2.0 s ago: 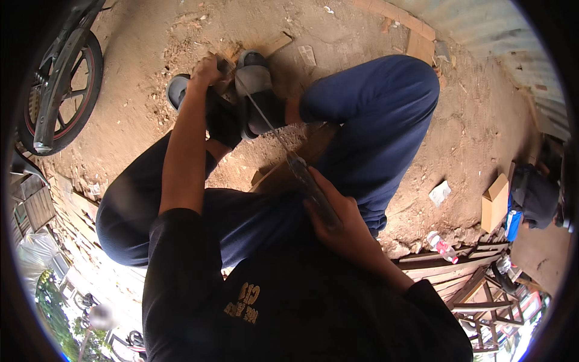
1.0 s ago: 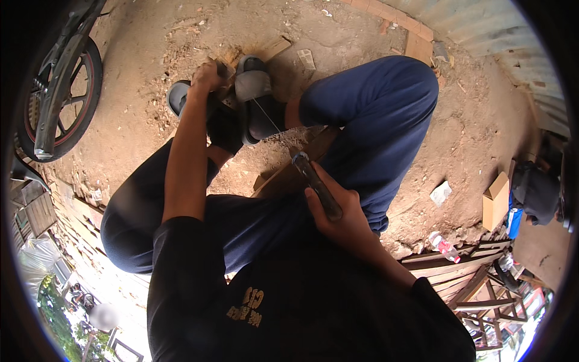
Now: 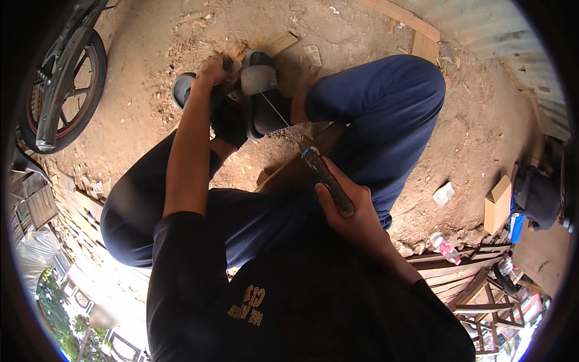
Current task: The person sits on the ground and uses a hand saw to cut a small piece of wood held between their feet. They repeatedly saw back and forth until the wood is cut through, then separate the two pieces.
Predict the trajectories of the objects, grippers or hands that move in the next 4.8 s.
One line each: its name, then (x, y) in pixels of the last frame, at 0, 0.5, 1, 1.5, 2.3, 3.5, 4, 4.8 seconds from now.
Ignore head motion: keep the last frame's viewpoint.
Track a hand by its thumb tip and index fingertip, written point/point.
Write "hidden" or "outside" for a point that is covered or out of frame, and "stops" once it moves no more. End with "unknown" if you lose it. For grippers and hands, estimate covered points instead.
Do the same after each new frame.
hand saw: (306, 149) (283, 119) (293, 133) (287, 127) (312, 140) (307, 161) (308, 148) (308, 145)
left hand: (233, 76)/(215, 56) (231, 75)/(213, 56) (230, 77)/(213, 56) (229, 77)/(210, 56) (229, 76)/(210, 57) (230, 46)/(213, 57) (217, 45)/(212, 48) (227, 44)/(219, 49)
right hand: (314, 182)/(320, 150) (300, 165)/(303, 137) (304, 181)/(311, 147) (303, 172)/(307, 143) (328, 188)/(331, 158) (324, 211)/(329, 166) (334, 205)/(335, 161) (333, 198)/(334, 156)

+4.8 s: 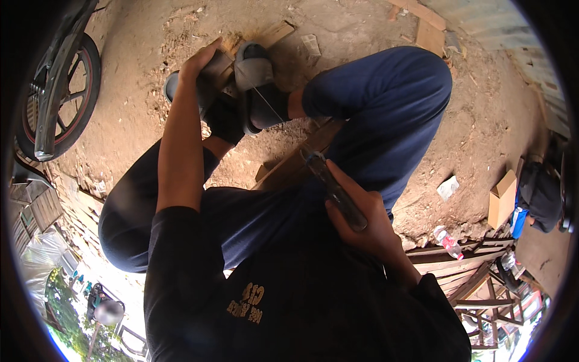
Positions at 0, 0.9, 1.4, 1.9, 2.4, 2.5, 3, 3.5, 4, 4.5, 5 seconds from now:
hand saw: (304, 148) (287, 157) (292, 150) (277, 130) (294, 145) (289, 146) (289, 127) (295, 149) (290, 123) (314, 155) (307, 150)
right hand: (330, 203)/(331, 159) (311, 225)/(308, 175) (312, 209)/(314, 162) (300, 188)/(301, 148) (315, 198)/(317, 150) (315, 204)/(316, 157) (317, 181)/(313, 140) (320, 208)/(316, 164) (308, 184)/(310, 137) (340, 216)/(340, 174) (339, 202)/(334, 165)

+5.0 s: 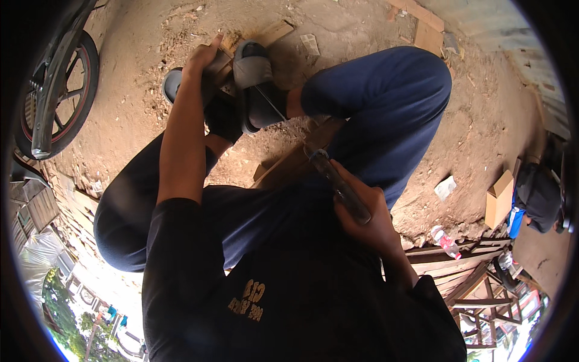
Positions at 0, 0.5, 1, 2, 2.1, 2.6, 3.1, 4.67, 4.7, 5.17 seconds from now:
hand saw: (308, 148) (291, 150) (306, 130) (287, 135) (287, 139) (292, 138) (297, 132) (268, 101) (273, 106) (288, 125)
brown wood block: (219, 62) (221, 66) (217, 62) (221, 64) (217, 64) (219, 64) (223, 57) (232, 65) (231, 63) (232, 59)
left hand: (222, 35)/(208, 47) (224, 34)/(209, 46) (210, 26)/(204, 43) (223, 39)/(215, 42) (219, 36)/(210, 40) (218, 28)/(205, 39) (228, 76)/(210, 59) (230, 73)/(213, 57) (230, 71)/(214, 57) (231, 67)/(215, 52)
right hand: (339, 200)/(335, 162) (325, 213)/(319, 172) (343, 183)/(334, 147) (311, 186)/(307, 148) (312, 194)/(309, 154) (313, 193)/(313, 144) (322, 179)/(318, 139) (302, 152)/(294, 116) (303, 152)/(295, 116) (316, 172)/(311, 136)

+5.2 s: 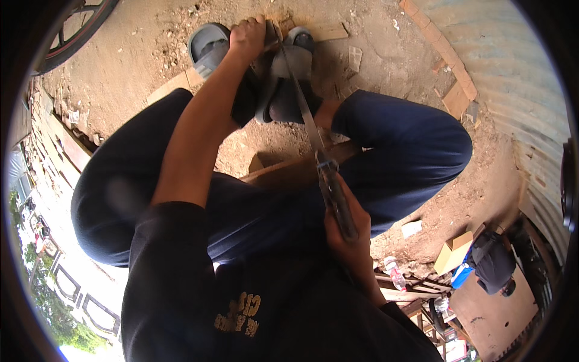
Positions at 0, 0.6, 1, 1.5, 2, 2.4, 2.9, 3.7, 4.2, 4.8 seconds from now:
hand saw: (317, 141) (307, 115) (301, 115) (314, 144) (302, 104) (300, 106) (315, 148) (319, 154) (313, 125) (310, 135)
left hand: (265, 44)/(255, 23) (264, 40)/(259, 24) (255, 46)/(252, 27) (257, 38)/(256, 24) (260, 38)/(259, 24) (256, 35)/(254, 22) (255, 39)/(252, 23) (255, 37)/(251, 22) (251, 36)/(247, 21) (253, 41)/(247, 22)
right hand: (327, 197)/(335, 162) (315, 176)/(320, 143) (312, 176)/(320, 138) (326, 207)/(331, 172) (313, 166)/(317, 131) (313, 173)/(320, 133) (326, 209)/(334, 172) (326, 219)/(338, 183) (323, 188)/(330, 146) (322, 205)/(334, 158)

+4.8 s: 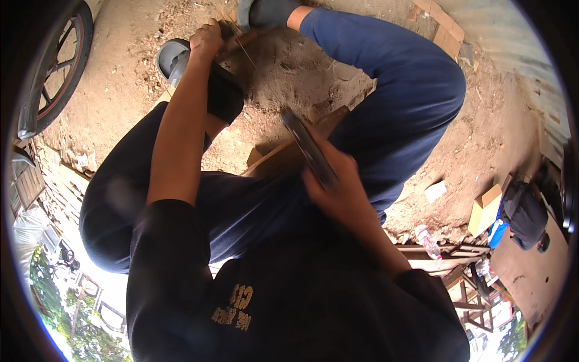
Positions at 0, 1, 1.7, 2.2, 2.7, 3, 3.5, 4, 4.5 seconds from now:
hand saw: (283, 110) (290, 119) (288, 121) (281, 106) (307, 131) (299, 119) (282, 101) (290, 111) (297, 115)
right hand: (314, 178)/(315, 127) (320, 181)/(317, 138) (314, 184)/(314, 137) (306, 168)/(298, 130) (335, 189)/(333, 147) (334, 178)/(327, 137) (316, 160)/(307, 123) (328, 171)/(319, 130) (331, 168)/(325, 129)

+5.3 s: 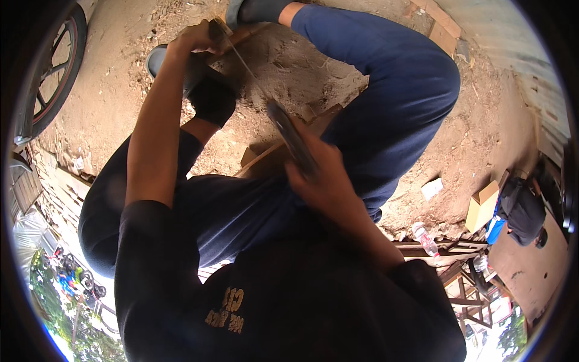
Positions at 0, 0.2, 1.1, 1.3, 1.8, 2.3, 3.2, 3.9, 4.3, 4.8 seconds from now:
hand saw: (270, 101) (288, 125) (271, 101) (267, 101) (290, 127) (267, 97) (321, 145) (392, 86) (430, 65) (394, 41)
brown wood block: (216, 37) (217, 37) (221, 35) (222, 32) (229, 29) (226, 29) (220, 35) (214, 35) (212, 41) (212, 41)
small wood offcut: hidden hidden hidden hidden hidden hidden (229, 27) (222, 22) outside outside
left hand: (217, 51)/(207, 27) (216, 54)/(206, 28) (223, 50)/(208, 27) (226, 48)/(207, 26) (224, 36)/(211, 26) (227, 43)/(208, 23) (222, 52)/(208, 23) (234, 32)/(213, 12) outside outside
right hand: (298, 162)/(295, 116) (313, 188)/(315, 146) (292, 154)/(294, 116) (288, 155)/(298, 110) (317, 187)/(325, 147) (293, 151)/(294, 122) (352, 201)/(356, 169) (420, 160)/(420, 123) (448, 127)/(441, 102) (421, 99)/(415, 78)

